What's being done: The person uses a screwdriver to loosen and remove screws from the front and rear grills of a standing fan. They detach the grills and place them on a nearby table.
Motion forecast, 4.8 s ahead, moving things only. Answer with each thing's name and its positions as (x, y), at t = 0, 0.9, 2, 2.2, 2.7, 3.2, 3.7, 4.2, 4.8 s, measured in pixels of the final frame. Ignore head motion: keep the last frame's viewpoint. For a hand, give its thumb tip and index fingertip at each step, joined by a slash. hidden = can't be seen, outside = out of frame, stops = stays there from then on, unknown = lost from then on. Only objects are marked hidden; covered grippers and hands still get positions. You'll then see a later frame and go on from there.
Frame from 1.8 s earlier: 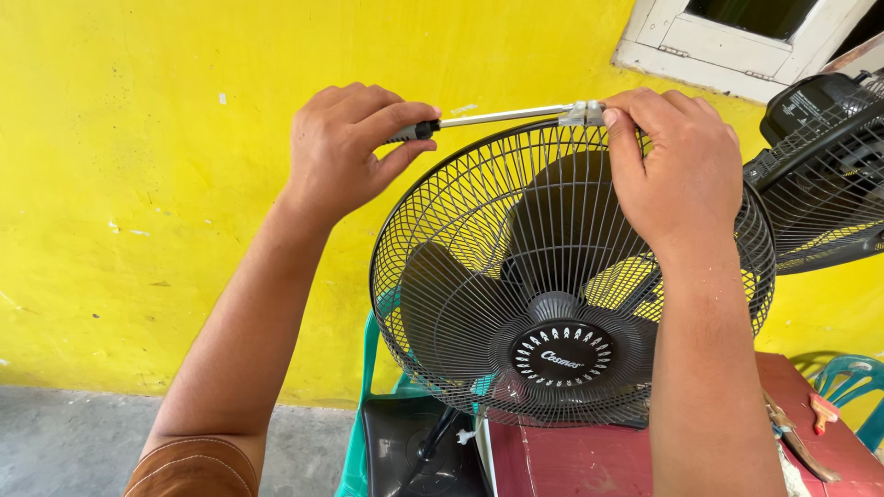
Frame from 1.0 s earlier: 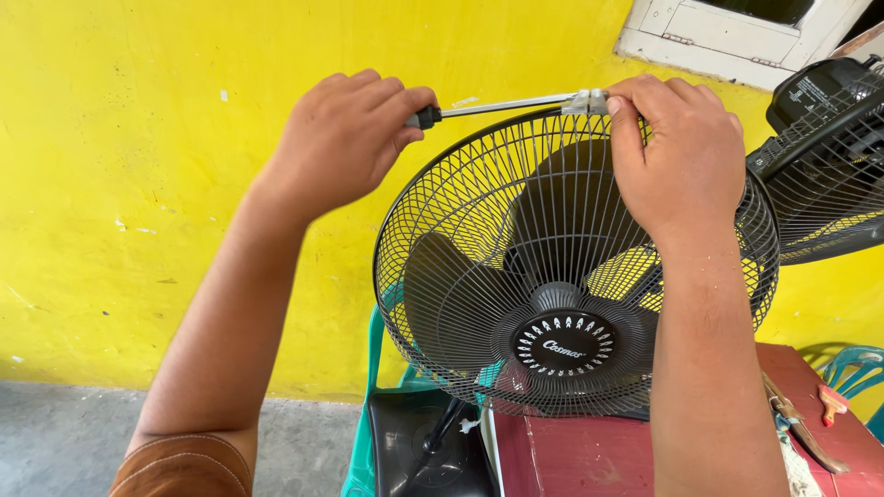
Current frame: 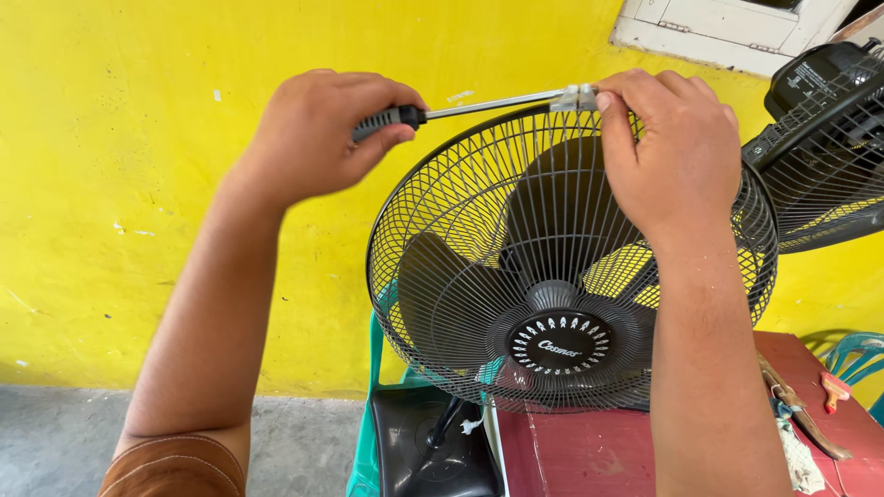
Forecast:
screwdriver with grey and black handle: (430, 115) (424, 113) (424, 116) (419, 117) (413, 117) (417, 112) stops
left hand: (411, 132)/(412, 107) (418, 131)/(401, 107) (404, 141)/(393, 106) (406, 147)/(393, 104) (393, 129)/(389, 114) (396, 132)/(394, 99) (379, 107)/(384, 100) (394, 121)/(401, 82) (391, 135)/(384, 114)

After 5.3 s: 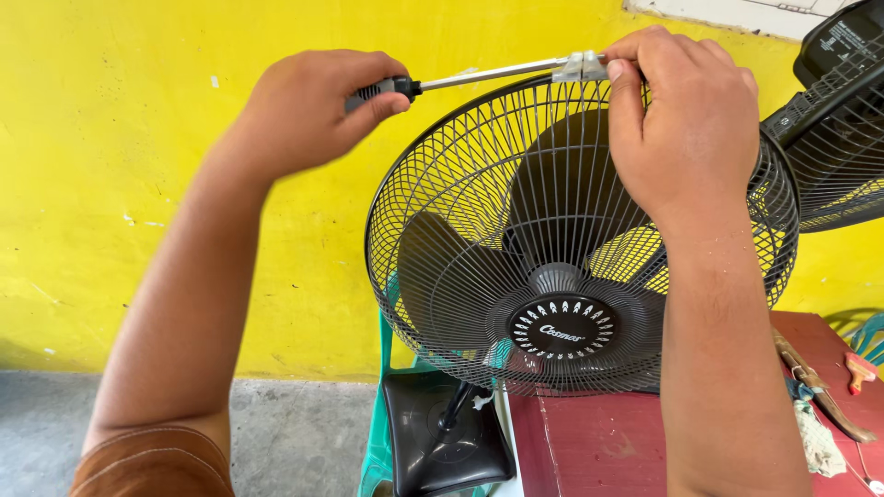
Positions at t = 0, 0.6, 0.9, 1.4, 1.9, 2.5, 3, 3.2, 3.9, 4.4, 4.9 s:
left hand: (406, 101)/(399, 74) (417, 115)/(408, 80) (400, 93)/(395, 72) (415, 125)/(402, 87) (394, 95)/(400, 76) (402, 116)/(397, 79) (402, 125)/(400, 90) (408, 115)/(405, 84) (399, 88)/(399, 67) (396, 90)/(400, 60) (384, 91)/(401, 62)
right hand: (627, 69)/(618, 70) (625, 69)/(614, 72) (628, 74)/(612, 76) (629, 72)/(620, 78) (631, 73)/(619, 71) (628, 73)/(616, 72) (635, 68)/(616, 66) (637, 70)/(621, 69) (633, 69)/(617, 69) (628, 62)/(612, 62) (652, 60)/(629, 54)

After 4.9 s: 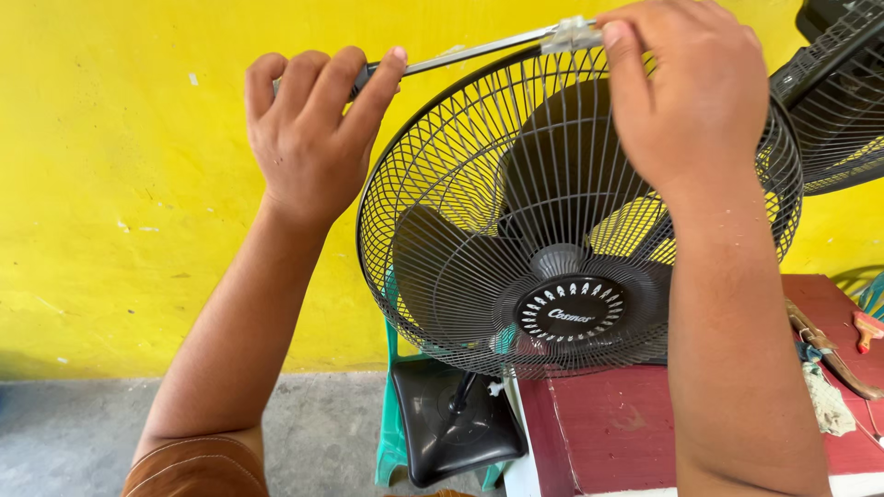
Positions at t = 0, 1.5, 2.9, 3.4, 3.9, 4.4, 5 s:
screwdriver with grey and black handle: (412, 69) (704, 386) hidden (695, 457) stops
black Cosmos standing fan: (564, 250) (561, 306) (551, 317) (567, 299) (597, 289) (586, 290) (573, 276)
left hand: (373, 87)/(388, 57) (766, 491)/(807, 479) (395, 404)/(406, 339) (424, 392)/(426, 356) (466, 410)/(460, 389) (368, 421)/(370, 356) (354, 392)/(367, 329)
right hand: (639, 42)/(617, 37) (686, 386)/(691, 392) (714, 366)/(717, 336) (760, 369)/(756, 342) (767, 367)/(768, 335) (871, 365)/(838, 333) (844, 350)/(799, 333)

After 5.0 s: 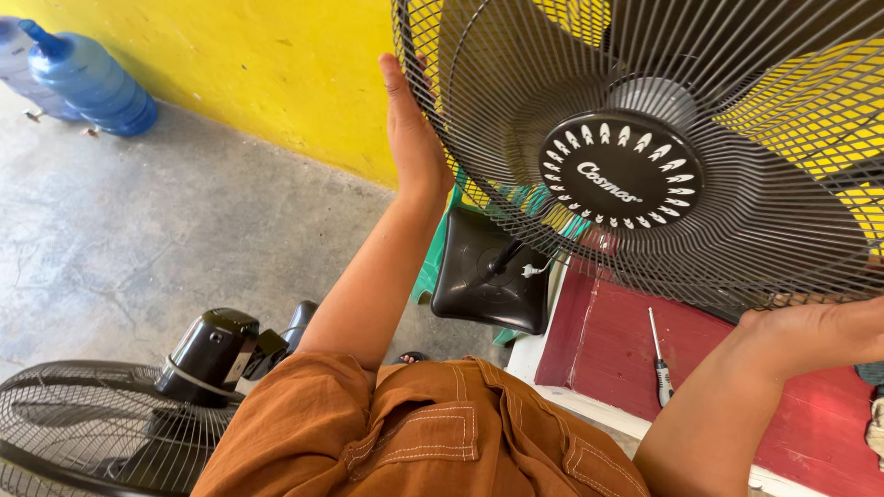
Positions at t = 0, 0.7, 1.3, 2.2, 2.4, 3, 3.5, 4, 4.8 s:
black Cosmos standing fan: (646, 108) (628, 95) (601, 82) (541, 188) stops
black standing fan with grey cord: (166, 435) (166, 435) (166, 435) (166, 435) (143, 393) (157, 363) (213, 330) (306, 301) (272, 312)
left hand: (382, 70)/(422, 49) (584, 178)/(549, 76) (594, 278)/(636, 260) (183, 342)/(174, 302) (164, 391)/(116, 330) (229, 309)/(147, 298) (143, 368)/(71, 318) (285, 367)/(206, 356) (222, 340)/(141, 342)
right hand: outside/(859, 271) (817, 231)/outside (763, 232)/(859, 196) (330, 351)/(320, 331) (269, 404)/(253, 347) (312, 331)/(314, 257) (331, 313)/(341, 257) (397, 207)/(393, 198) (385, 245)/(386, 231)

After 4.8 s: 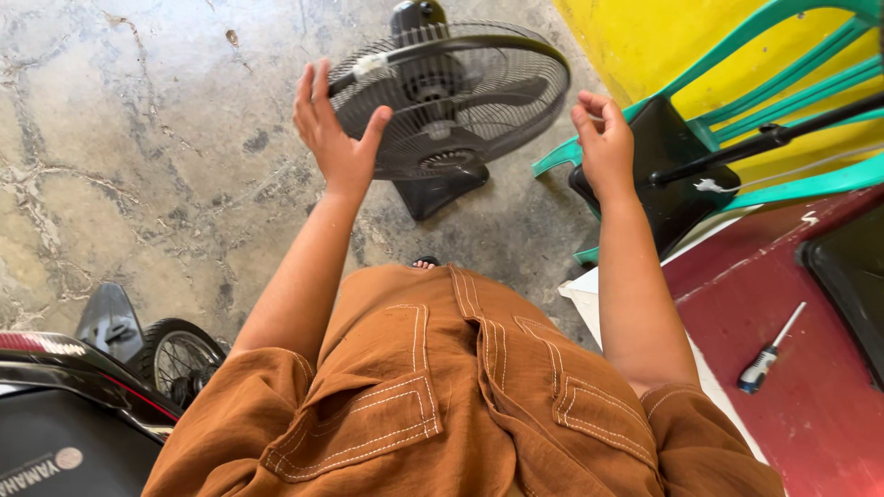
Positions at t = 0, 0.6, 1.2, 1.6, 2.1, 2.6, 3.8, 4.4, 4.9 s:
screwdriver with grey and black handle: (771, 349) (771, 349) (805, 338) (770, 321) (634, 232) (578, 170) (565, 151) (573, 150) (554, 124)
black standing fan with grey cord: (442, 108) (442, 108) (442, 108) (442, 108) (442, 108) (442, 108) (463, 160) (469, 158) (456, 139)
left hand: (391, 109)/(324, 65) (599, 241)/(602, 198) (672, 315)/(683, 285) (612, 295)/(614, 268) (550, 239)/(543, 216) (412, 139)/(414, 128) (441, 204)/(431, 187) (444, 206)/(437, 193) (437, 162)/(405, 102)
right hand: (575, 109)/(580, 98) (651, 220)/(654, 208) (738, 327)/(766, 319) (736, 308)/(776, 304) (613, 233)/(616, 219) (558, 165)/(563, 157) (547, 191)/(556, 168) (554, 194)/(561, 177) (538, 163)/(545, 122)

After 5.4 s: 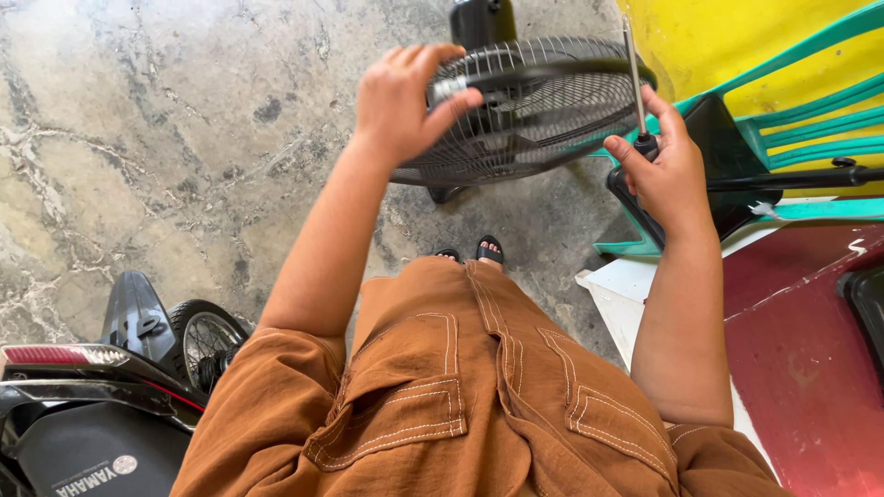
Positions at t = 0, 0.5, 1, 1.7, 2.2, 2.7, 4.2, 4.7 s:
screwdriver with grey and black handle: (644, 138) (618, 91) (608, 56) (586, 78) (544, 66) (571, 49) (526, 203) (445, 186)
black standing fan with grey cord: (504, 110) (498, 77) (481, 94) (489, 103) (529, 109) (529, 136) (505, 109) (484, 87)
right hand: (605, 143)/(639, 92) (585, 97)/(619, 47) (600, 81)/(613, 52) (581, 102)/(593, 65) (535, 96)/(547, 65) (573, 58)/(563, 41) (510, 214)/(525, 203) (423, 191)/(457, 186)

